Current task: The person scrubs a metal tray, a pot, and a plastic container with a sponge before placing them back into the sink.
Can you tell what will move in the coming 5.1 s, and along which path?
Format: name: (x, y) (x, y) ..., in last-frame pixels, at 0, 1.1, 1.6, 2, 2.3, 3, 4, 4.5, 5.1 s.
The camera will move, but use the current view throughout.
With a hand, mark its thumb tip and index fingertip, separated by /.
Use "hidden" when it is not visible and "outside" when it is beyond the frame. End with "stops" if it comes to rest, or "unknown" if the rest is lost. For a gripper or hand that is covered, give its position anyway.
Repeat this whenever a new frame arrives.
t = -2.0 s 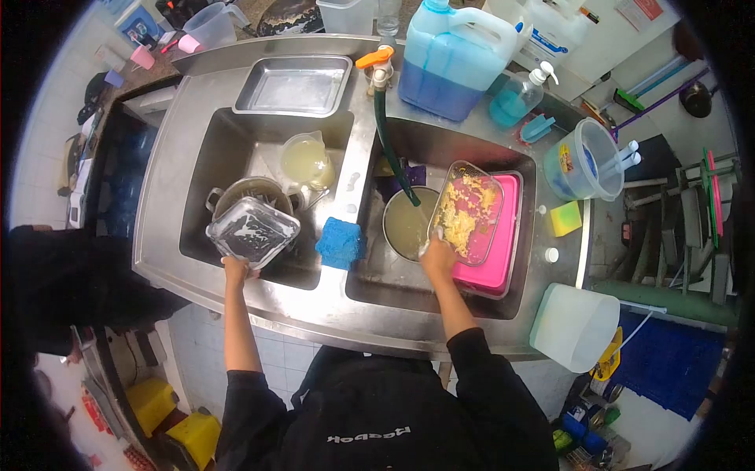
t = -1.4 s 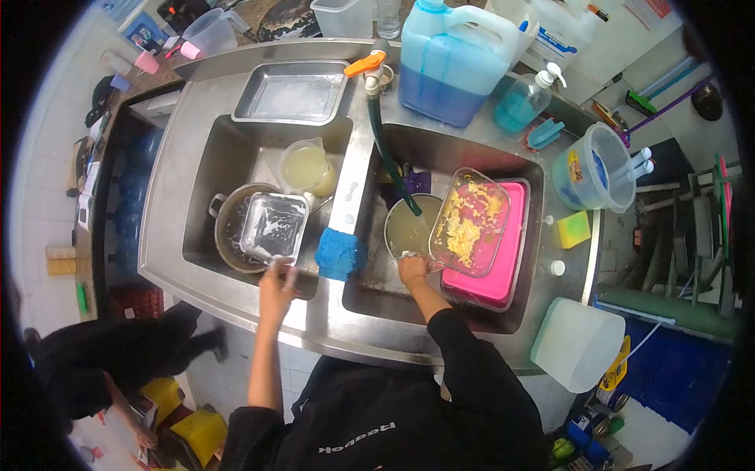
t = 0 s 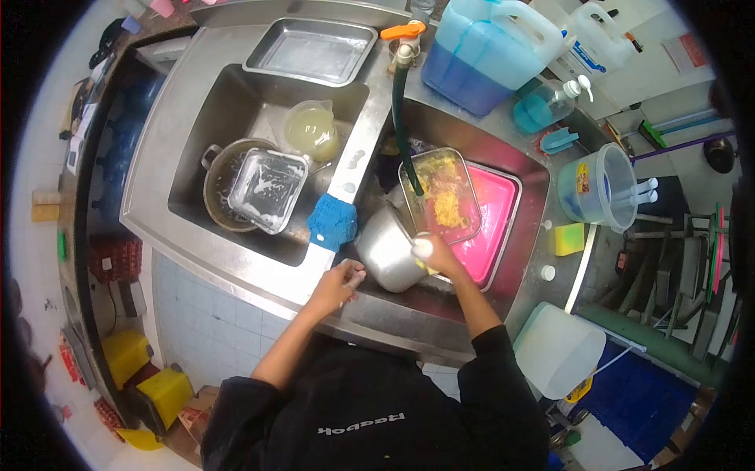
metal pot with dark interior: (392, 248) (435, 251) (428, 208) (446, 219) (446, 218) (444, 237) (455, 223) (462, 227) (467, 242)
soapy yellow sponge: (426, 264) hidden hidden (470, 272) (462, 267) hidden hidden hidden (501, 273)
left hand: (364, 275)/(360, 271) (387, 250)/(399, 262) (408, 239)/(414, 240) (421, 248)/(424, 248) (413, 237)/(404, 226) (417, 239)/(422, 220) (436, 233)/(439, 220) (449, 254)/(447, 251) (435, 219)/(430, 188)
right hand: (412, 252)/(412, 247) (456, 267)/(463, 261) (420, 254)/(424, 252) (470, 245)/(492, 241) (472, 244)/(487, 237) (470, 260)/(483, 248) (484, 242)/(493, 228) (485, 248)/(492, 236) (500, 245)/(505, 226)

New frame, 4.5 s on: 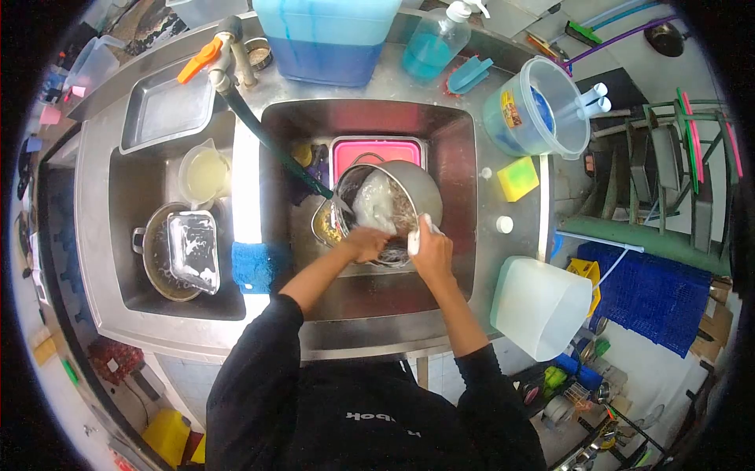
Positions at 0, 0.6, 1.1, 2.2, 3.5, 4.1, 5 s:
metal pot with dark interior: (387, 213) (395, 230) (390, 225) (385, 216) (388, 222) (371, 252) (378, 224)
soapy yellow sponge: hidden (442, 255) (444, 233) (413, 263) (433, 244) (408, 253) (423, 222)
left hand: (386, 243)/(386, 238) (355, 216)/(335, 187) (353, 247)/(351, 232) (390, 235)/(383, 222) (364, 273)/(371, 244) (389, 266)/(382, 268) (350, 233)/(346, 219)
right hand: (414, 233)/(418, 217) (430, 225)/(430, 200) (428, 203)/(443, 187) (408, 226)/(404, 191) (423, 210)/(420, 180) (393, 234)/(407, 216) (405, 197)/(409, 172)

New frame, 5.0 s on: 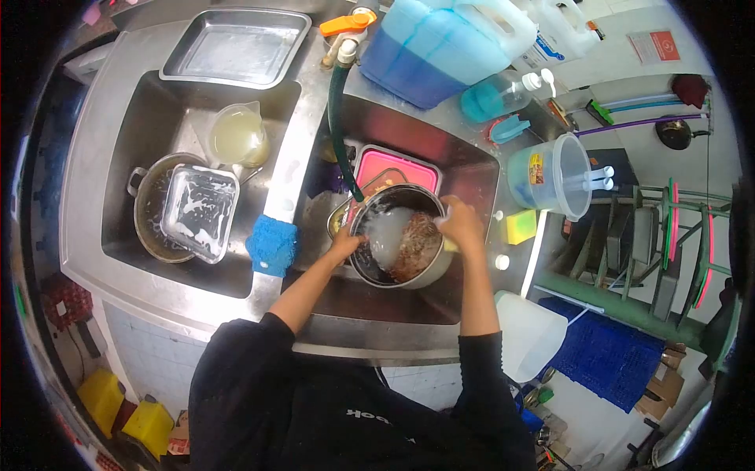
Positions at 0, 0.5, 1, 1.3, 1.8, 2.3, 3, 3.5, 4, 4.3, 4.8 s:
metal pot with dark interior: (401, 235) (399, 226) (406, 219) (405, 234) (401, 213) (398, 217) (378, 217) (376, 226) (394, 221) (406, 232) (419, 243)
soapy yellow sponge: (449, 244) (430, 254) (441, 254) (447, 265) (433, 261) (421, 266) (404, 266) (410, 272) (407, 266) (428, 269) (458, 225)
left hand: (367, 238)/(363, 223) (369, 232)/(353, 216) (390, 250)/(387, 231) (396, 237)/(405, 221) (419, 221)/(408, 206) (429, 237)/(418, 208) (414, 241)/(418, 220) (407, 239)/(409, 209) (407, 258)/(414, 249) (390, 245)/(393, 232) (384, 230)/(373, 210)
right hand: (441, 219)/(447, 198) (433, 227)/(440, 215) (446, 220)/(450, 197) (446, 226)/(444, 198) (442, 223)/(448, 195) (433, 229)/(445, 205) (415, 236)/(425, 212) (419, 243)/(426, 218) (415, 236)/(419, 210) (432, 234)/(428, 206) (443, 205)/(437, 195)

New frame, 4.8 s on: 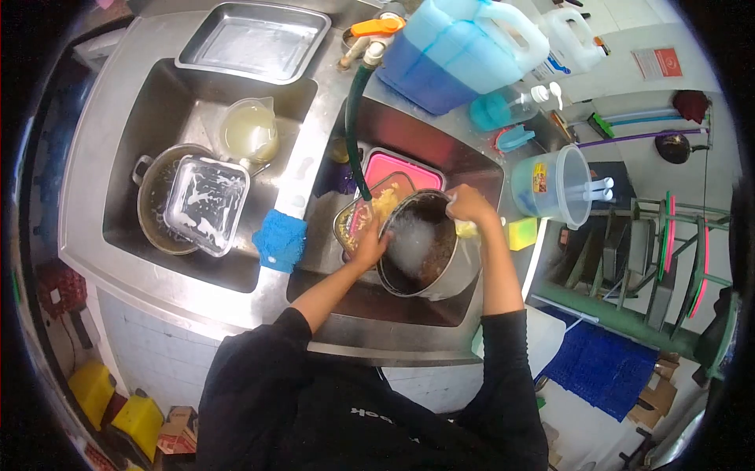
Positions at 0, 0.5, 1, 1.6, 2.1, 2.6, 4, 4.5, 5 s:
metal pot with dark interior: (426, 245) (394, 258) (399, 258) (387, 253) (391, 254) (425, 221) (469, 214) (490, 213) (487, 214)
soapy yellow sponge: (465, 228) (443, 238) (453, 240) (438, 248) (446, 266) (435, 268) (431, 279) (457, 285) (433, 274)
left hand: (391, 231)/(380, 211) (388, 218)/(380, 206) (380, 213)/(371, 219) (371, 213)/(366, 211) (381, 210)/(375, 207) (389, 238)/(387, 239) (425, 215)/(419, 204) (456, 170)/(456, 153) (445, 235)/(434, 209)
right hand: (452, 208)/(445, 199) (423, 228)/(418, 223) (433, 226)/(422, 215) (426, 231)/(419, 221) (437, 243)/(431, 226) (450, 239)/(459, 210) (457, 256)/(467, 250) (488, 255)/(488, 251) (463, 253)/(458, 247)

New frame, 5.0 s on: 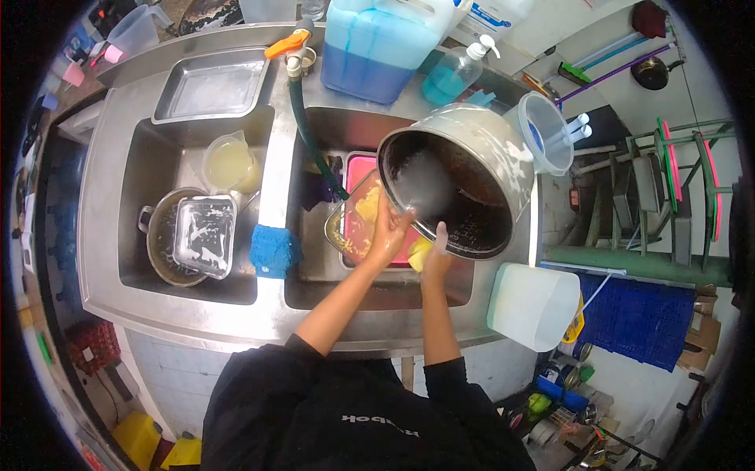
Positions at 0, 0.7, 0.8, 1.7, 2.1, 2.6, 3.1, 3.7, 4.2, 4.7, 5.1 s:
metal pot with dark interior: (454, 180) (446, 169) (434, 172) (389, 241) (376, 210) (410, 203) hidden hidden (440, 195) (422, 242) (433, 243)
soapy yellow sponge: (420, 253) (416, 244) (413, 251) (432, 263) (439, 267) (457, 276) (469, 301) (450, 281) (427, 305) (425, 332) (388, 250)
left hand: (412, 209)/(397, 187) (422, 214)/(411, 194) (412, 202)/(407, 193) (361, 269)/(362, 269) (359, 239)/(367, 241) (410, 240)/(410, 239) (462, 266)/(460, 264) (458, 263)/(455, 262) (439, 256)/(434, 254) (352, 263)/(337, 216) (361, 260)/(347, 221)
right hand: (443, 225)/(441, 222) (436, 214)/(433, 207) (427, 217)/(425, 214) (436, 263)/(435, 244) (450, 259)/(435, 249) (467, 284)/(452, 264) (471, 309)/(467, 287) (447, 290)/(448, 272) (420, 314)/(422, 297) (420, 334)/(443, 322) (375, 259)/(377, 246)

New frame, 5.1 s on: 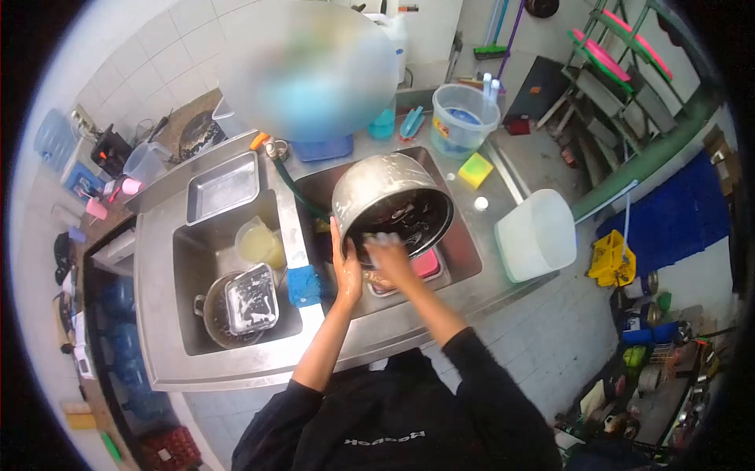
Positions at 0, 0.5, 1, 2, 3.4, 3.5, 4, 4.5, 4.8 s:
metal pot with dark interior: (392, 210) (355, 215) (302, 249) (384, 204) (373, 180) (373, 178) (376, 176) (375, 132) (372, 158)
soapy yellow sponge: (380, 243) (404, 265) (364, 240) (402, 207) (374, 222) (389, 199) (391, 212) (392, 180) (374, 213)
left hand: (349, 240)/(331, 219) (330, 253)/(312, 248) (295, 290)/(284, 295) (363, 241)/(341, 234) (348, 218)/(327, 211) (349, 215)/(325, 206) (357, 215)/(328, 205) (342, 181)/(309, 155) (337, 201)/(332, 198)
right hand: (373, 252)/(371, 243) (404, 268)/(388, 258) (369, 230)/(360, 234) (396, 219)/(393, 208) (374, 234)/(364, 227) (395, 216)/(384, 208) (395, 230)/(380, 218) (394, 183)/(388, 175) (377, 239)/(366, 215)

